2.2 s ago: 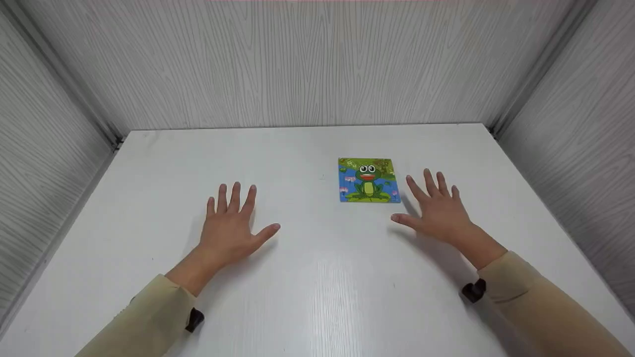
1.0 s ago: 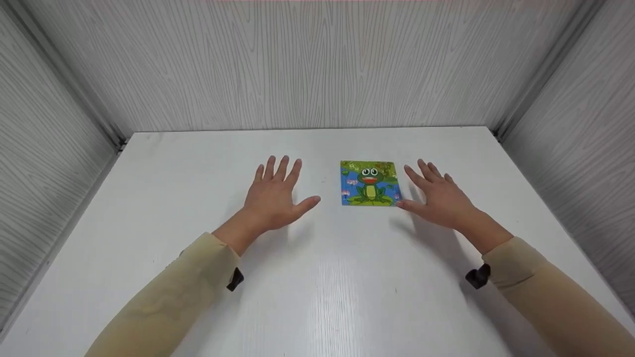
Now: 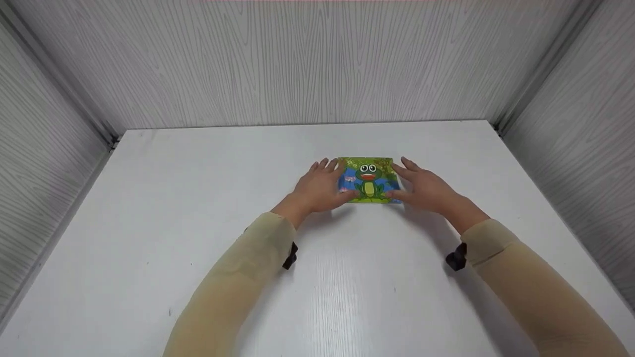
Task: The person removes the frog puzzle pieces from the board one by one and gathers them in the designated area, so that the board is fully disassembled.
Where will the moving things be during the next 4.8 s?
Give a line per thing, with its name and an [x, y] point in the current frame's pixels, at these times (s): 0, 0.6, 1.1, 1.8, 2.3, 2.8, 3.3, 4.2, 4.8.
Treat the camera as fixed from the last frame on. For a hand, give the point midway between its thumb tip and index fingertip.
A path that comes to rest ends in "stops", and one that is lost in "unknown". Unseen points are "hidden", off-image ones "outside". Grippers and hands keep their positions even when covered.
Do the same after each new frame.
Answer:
frog puzzle board: [368, 180] [368, 180] [364, 186] [353, 200] [345, 212] [339, 223] [335, 232] stops
green leafy corner puzzle piece: [383, 166] [383, 165] [379, 171] [369, 183] [362, 194] [356, 204] [353, 213] stops
frog eyes puzzle piece: [368, 167] [368, 167] [364, 172] [353, 184] [345, 196] [340, 206] [336, 214] hidden hidden
green and blue corner puzzle piece: [351, 166] [351, 166] [347, 171] [336, 183] [327, 195] [321, 206] [317, 214] hidden hidden
left hand: [347, 173] [346, 181] [341, 188] [329, 203] [321, 217] [314, 231] [309, 240] [349, 200] [351, 207]
right hand: [385, 175] [381, 181] [377, 187] [367, 203] [360, 215] [356, 228] [357, 243] stops

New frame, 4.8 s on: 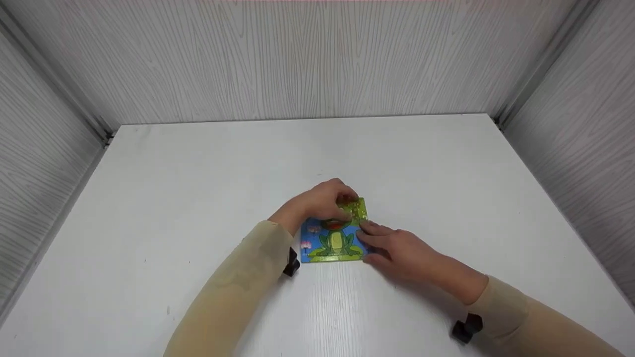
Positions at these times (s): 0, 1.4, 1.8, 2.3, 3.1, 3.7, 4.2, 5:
green leafy corner puzzle piece: [352, 209] [354, 208] [353, 208] [351, 206] [310, 188] [279, 183] stops
left hand: [350, 203] [351, 203] [351, 203] [350, 204] [304, 179] [273, 177] stops

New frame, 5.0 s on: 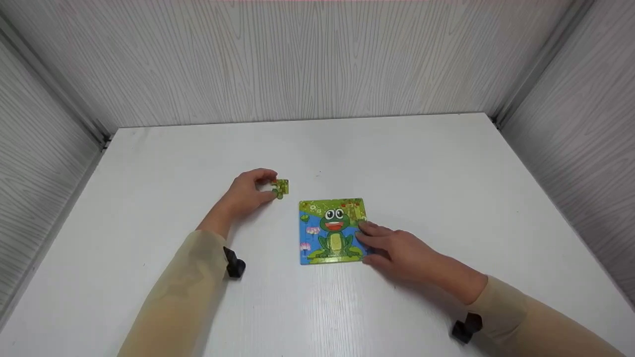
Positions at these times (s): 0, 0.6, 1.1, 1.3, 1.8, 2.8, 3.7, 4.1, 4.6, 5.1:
left hand: [272, 180] [271, 180] [276, 174] [291, 175] [319, 189] [330, 206] stops

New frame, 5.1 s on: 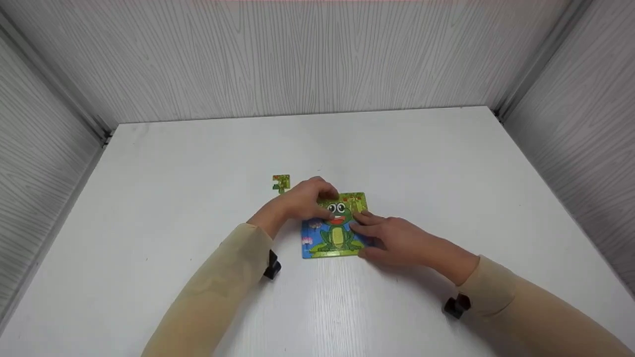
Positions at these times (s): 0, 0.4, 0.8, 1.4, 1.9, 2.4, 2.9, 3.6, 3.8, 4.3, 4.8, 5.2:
frog eyes puzzle piece: [336, 206] [336, 206] [336, 206] [336, 206] [336, 206] [336, 204] [336, 203] [332, 192] [323, 185] [291, 168] [266, 164] [257, 170]
left hand: [332, 202] [332, 205] [336, 202] [338, 205] [337, 203] [335, 201] [335, 199] [329, 187] [321, 180] [286, 161] [259, 157] [252, 163]

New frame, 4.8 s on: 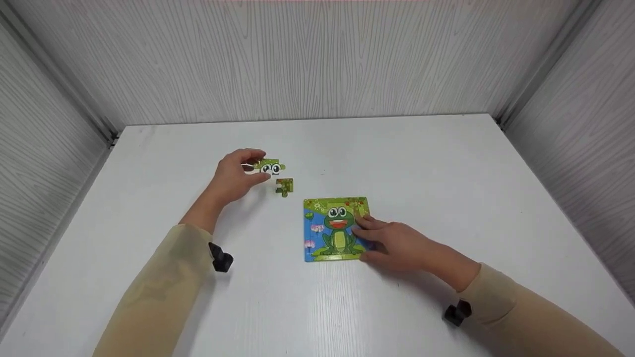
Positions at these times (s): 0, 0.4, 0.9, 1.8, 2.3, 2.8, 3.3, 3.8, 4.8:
frog eyes puzzle piece: [270, 167] [261, 173] [258, 180] [257, 184] stops
left hand: [263, 161] [256, 166] [251, 173] [250, 177] [251, 177] [249, 176] [263, 167] [305, 185] [318, 207]

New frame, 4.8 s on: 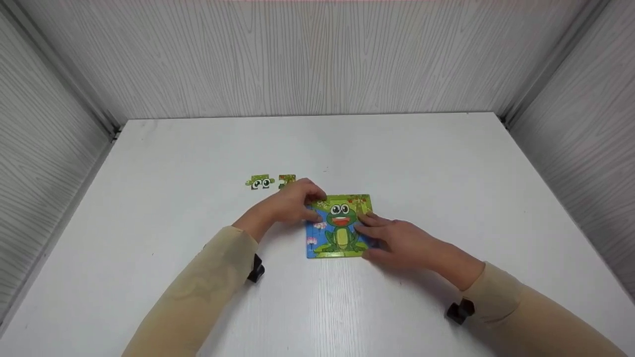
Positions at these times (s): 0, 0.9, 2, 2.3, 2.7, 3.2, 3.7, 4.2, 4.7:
green and blue corner puzzle piece: [321, 207] [321, 207] [321, 207] [322, 206] [322, 206] [323, 207] [322, 207] [323, 205] [298, 180]
left hand: [320, 204] [320, 204] [320, 204] [320, 204] [321, 204] [318, 204] [318, 202] [316, 199] [292, 175]
right hand: [354, 235] [334, 235] unknown

